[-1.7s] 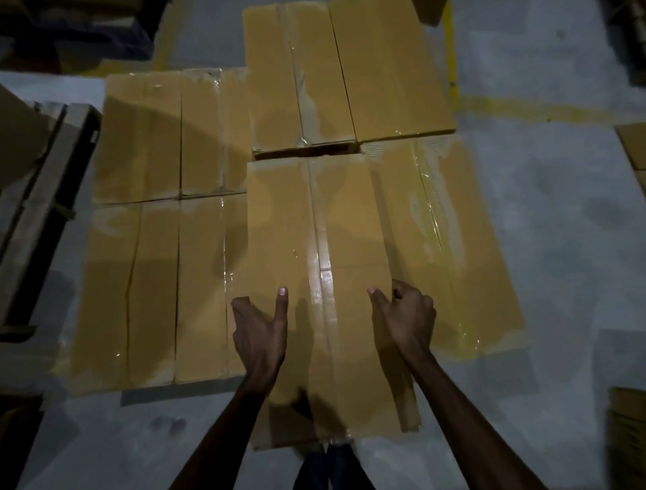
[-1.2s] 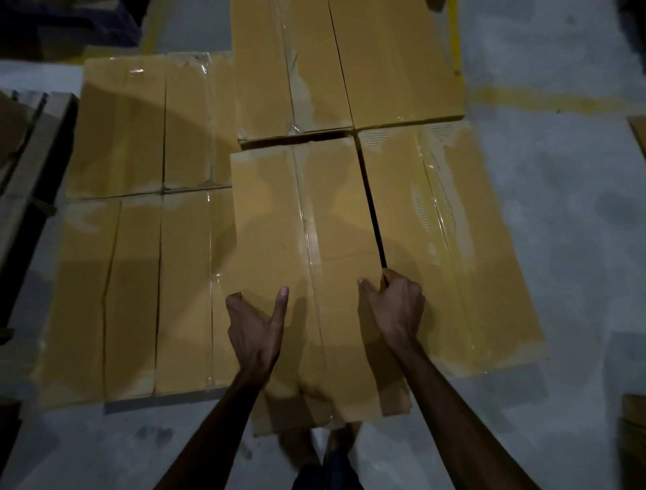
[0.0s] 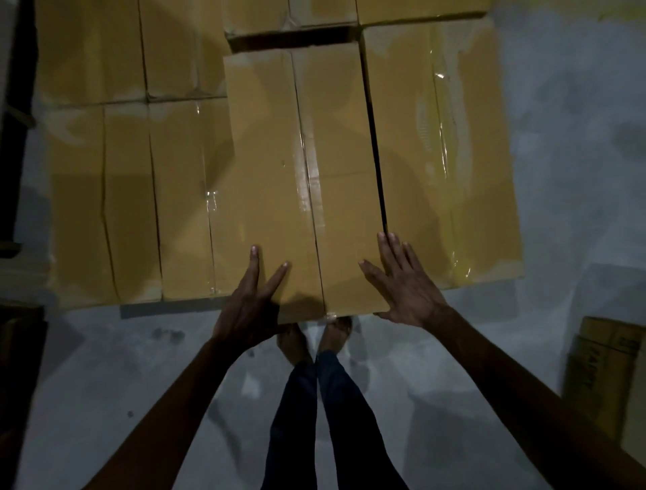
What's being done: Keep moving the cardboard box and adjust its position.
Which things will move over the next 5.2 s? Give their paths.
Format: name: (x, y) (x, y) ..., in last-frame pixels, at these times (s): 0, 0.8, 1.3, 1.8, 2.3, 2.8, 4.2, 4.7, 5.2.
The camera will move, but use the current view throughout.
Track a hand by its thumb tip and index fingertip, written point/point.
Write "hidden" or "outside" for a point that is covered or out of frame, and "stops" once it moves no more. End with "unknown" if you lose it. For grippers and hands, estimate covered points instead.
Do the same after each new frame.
cardboard box with clear tape: (306, 179) (307, 185) (307, 187) (310, 184) (307, 181) (305, 182) (266, 179) stops
scuffed cardboard box with yellow tape: (444, 150) (444, 150) (444, 150) (444, 150) (444, 150) (444, 150) (431, 167) (427, 171) (400, 153)
left hand: (294, 335)/(282, 264) (290, 320)/(294, 263) (255, 344)/(294, 287) (245, 325)/(296, 280) (251, 321)/(295, 278) (292, 315)/(294, 280) (428, 294)/(425, 245) (412, 305)/(405, 249) (605, 235)/(562, 192)
right hand: (376, 317)/(364, 256) (382, 313)/(368, 254) (394, 301)/(356, 265) (394, 293)/(354, 256) (390, 297)/(353, 253) (387, 299)/(351, 253) (498, 281)/(518, 209) (494, 289)/(527, 217) (602, 214)/(626, 171)

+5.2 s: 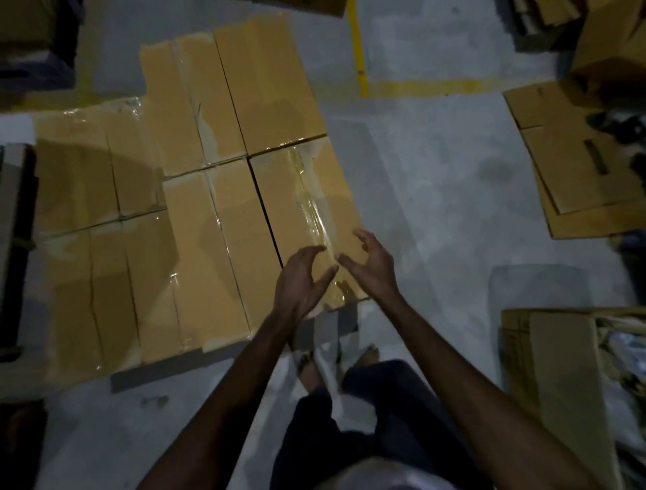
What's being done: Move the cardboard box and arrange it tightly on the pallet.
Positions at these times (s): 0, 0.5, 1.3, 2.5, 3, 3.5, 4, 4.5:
left hand: (336, 267)/(324, 248) (427, 171)/(404, 168) outside outside outside outside outside outside
right hand: (335, 257)/(353, 232) (486, 171)/(488, 155) outside outside outside outside outside outside

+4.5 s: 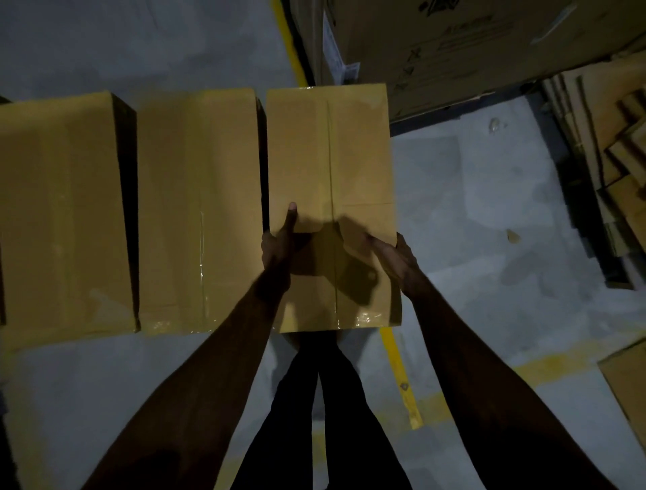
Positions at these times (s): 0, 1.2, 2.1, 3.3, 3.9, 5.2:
cardboard box with yellow tape: (331, 207) (406, 236) outside outside outside outside
left hand: (294, 201)/(282, 227) outside/(262, 356) unknown
right hand: (364, 235)/(373, 229) (595, 283)/(546, 197) outside unknown

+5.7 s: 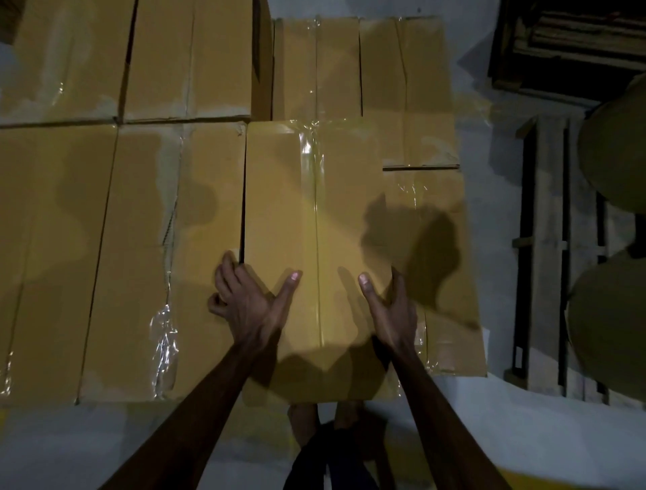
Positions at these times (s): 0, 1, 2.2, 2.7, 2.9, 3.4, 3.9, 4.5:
left hand: (299, 276)/(246, 265) (249, 415)/(238, 330) (252, 412)/(240, 331) (260, 428)/(235, 335) (257, 453)/(194, 323) outside unknown
right hand: (364, 276)/(390, 263) (348, 419)/(367, 331) (379, 395)/(368, 327) (385, 394)/(369, 316) (339, 412)/(328, 304) outside unknown

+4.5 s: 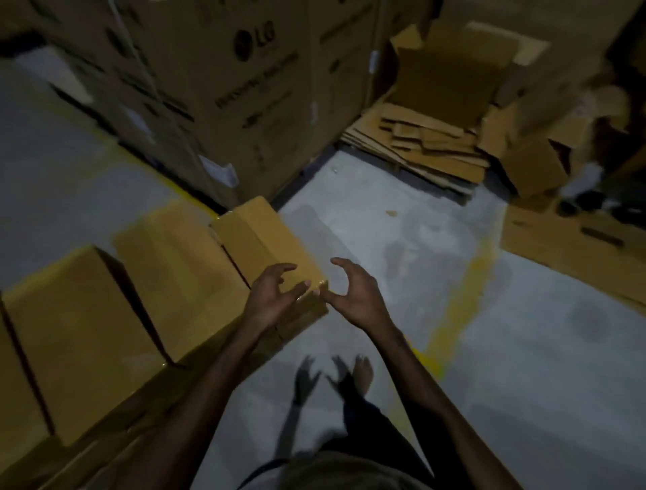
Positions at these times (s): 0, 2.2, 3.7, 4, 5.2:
cardboard box with yellow tape: (182, 273) (196, 228) (643, 265) outside outside
left hand: (309, 282)/(298, 267) (136, 204)/(129, 236) outside/(622, 191) outside outside
right hand: (316, 292)/(331, 260) (188, 190)/(223, 196) outside outside outside

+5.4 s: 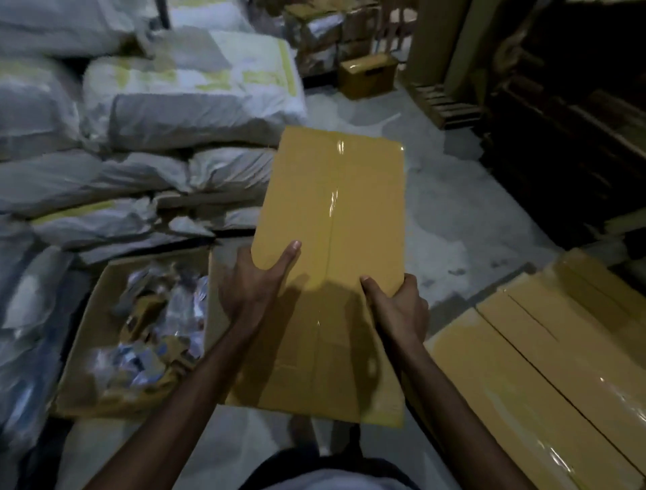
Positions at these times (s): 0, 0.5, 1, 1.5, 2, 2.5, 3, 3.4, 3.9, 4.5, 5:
cardboard box with yellow tape: (325, 273) (407, 156) (499, 108) (583, 103) (644, 137) (626, 225) (616, 282) (618, 293) (617, 297) (614, 302) (621, 304)
left hand: (294, 241)/(265, 245) (397, 123)/(369, 131) (500, 75)/(475, 89) (597, 72)/(582, 84) outside outside/(644, 214) (633, 265)/(632, 276) (619, 274)/(641, 283) (565, 242)/(600, 265) (561, 249)/(601, 269) (560, 248)/(597, 271)
right hand: (367, 272)/(394, 277) (428, 162)/(452, 180) (513, 119)/(527, 142) (587, 115)/(594, 143) (644, 150)/(639, 179) (619, 231)/(601, 252) (617, 280)/(585, 309) (598, 286)/(600, 310) (532, 258)/(558, 283) stops

